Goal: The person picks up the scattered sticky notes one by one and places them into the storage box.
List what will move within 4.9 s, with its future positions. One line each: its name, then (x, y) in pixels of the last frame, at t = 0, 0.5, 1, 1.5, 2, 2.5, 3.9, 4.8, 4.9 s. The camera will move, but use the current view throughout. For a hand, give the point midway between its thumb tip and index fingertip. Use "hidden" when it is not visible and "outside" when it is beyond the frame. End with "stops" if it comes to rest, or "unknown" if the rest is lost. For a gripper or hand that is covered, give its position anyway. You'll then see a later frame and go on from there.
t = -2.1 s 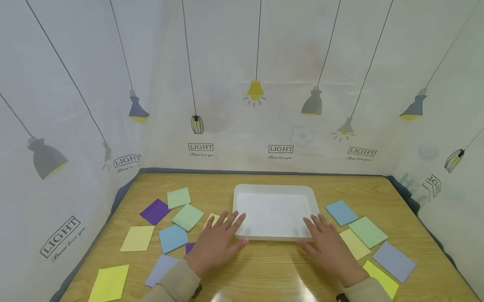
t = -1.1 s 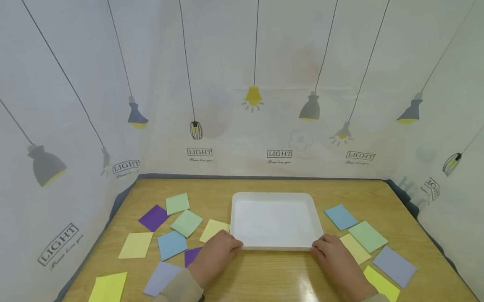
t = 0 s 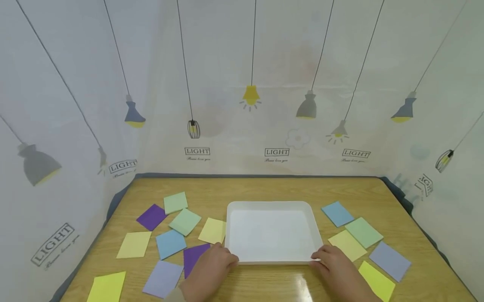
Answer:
pale yellow sticky note pad: (347, 246) (347, 246) (345, 247) (344, 247) (345, 250) (346, 252) (348, 249) (323, 235) (319, 236)
right hand: (307, 256) (327, 239) (330, 237) (328, 239) (327, 239) (327, 238) (330, 230) (308, 217) (304, 217)

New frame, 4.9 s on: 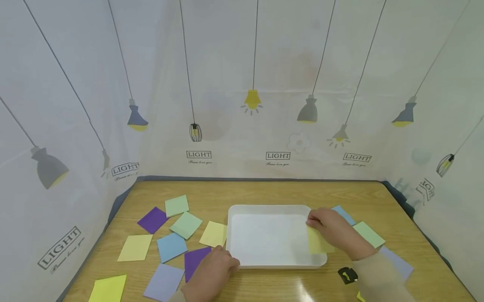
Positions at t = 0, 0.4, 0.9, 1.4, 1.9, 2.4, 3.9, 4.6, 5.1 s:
pale yellow sticky note pad: (321, 239) (312, 242) (309, 245) (306, 250) (303, 251) stops
right hand: (306, 221) (297, 223) (292, 227) (291, 232) (289, 234) (290, 236) (304, 234) (326, 232) (340, 230)

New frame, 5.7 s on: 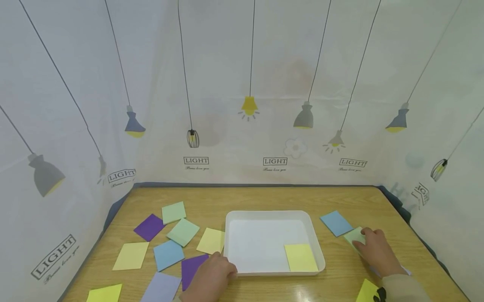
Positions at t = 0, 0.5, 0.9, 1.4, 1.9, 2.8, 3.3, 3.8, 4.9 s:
light green sticky note pad: (358, 239) (358, 239) (358, 239) (357, 241) (353, 242) (347, 243) (343, 242) (338, 240) (312, 240)
right hand: (352, 233) (354, 233) (356, 230) (355, 225) (347, 224) (342, 223) (335, 222) (331, 220) (305, 221)

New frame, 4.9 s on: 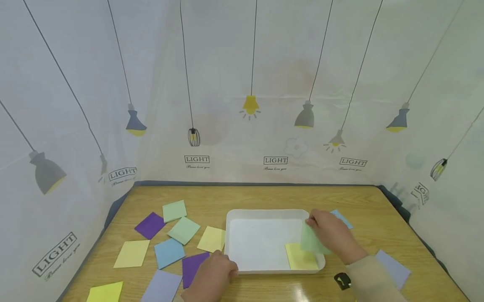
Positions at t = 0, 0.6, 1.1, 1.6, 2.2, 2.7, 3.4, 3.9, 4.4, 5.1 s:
light green sticky note pad: (315, 237) (303, 242) (292, 247) (285, 252) (278, 254) (277, 254) stops
right hand: (305, 219) (292, 224) (282, 228) (275, 233) (269, 235) (266, 237) (267, 239) (268, 239) (270, 239) (275, 238)

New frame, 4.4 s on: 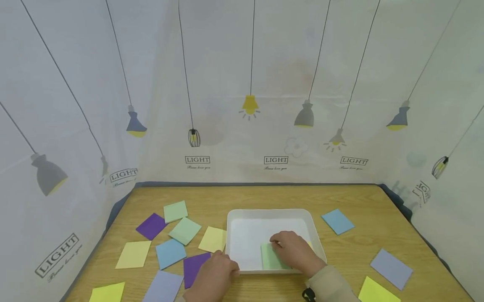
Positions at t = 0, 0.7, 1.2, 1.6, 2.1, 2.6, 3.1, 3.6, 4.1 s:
right hand: (271, 239) (275, 238) (284, 237) (292, 238) (304, 242) (314, 245) (322, 250) (335, 256) (348, 264)

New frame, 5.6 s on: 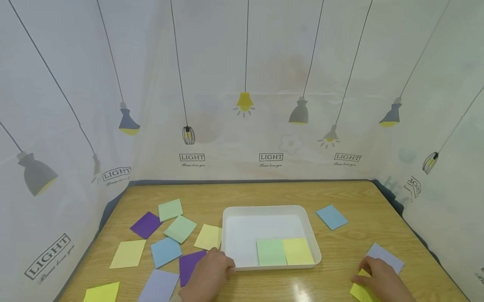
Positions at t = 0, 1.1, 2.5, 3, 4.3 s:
bright yellow sticky note pad: (365, 288) (355, 280) (316, 235) (302, 231) (255, 247)
right hand: (348, 268) (347, 254) (319, 218) (303, 217) (255, 227)

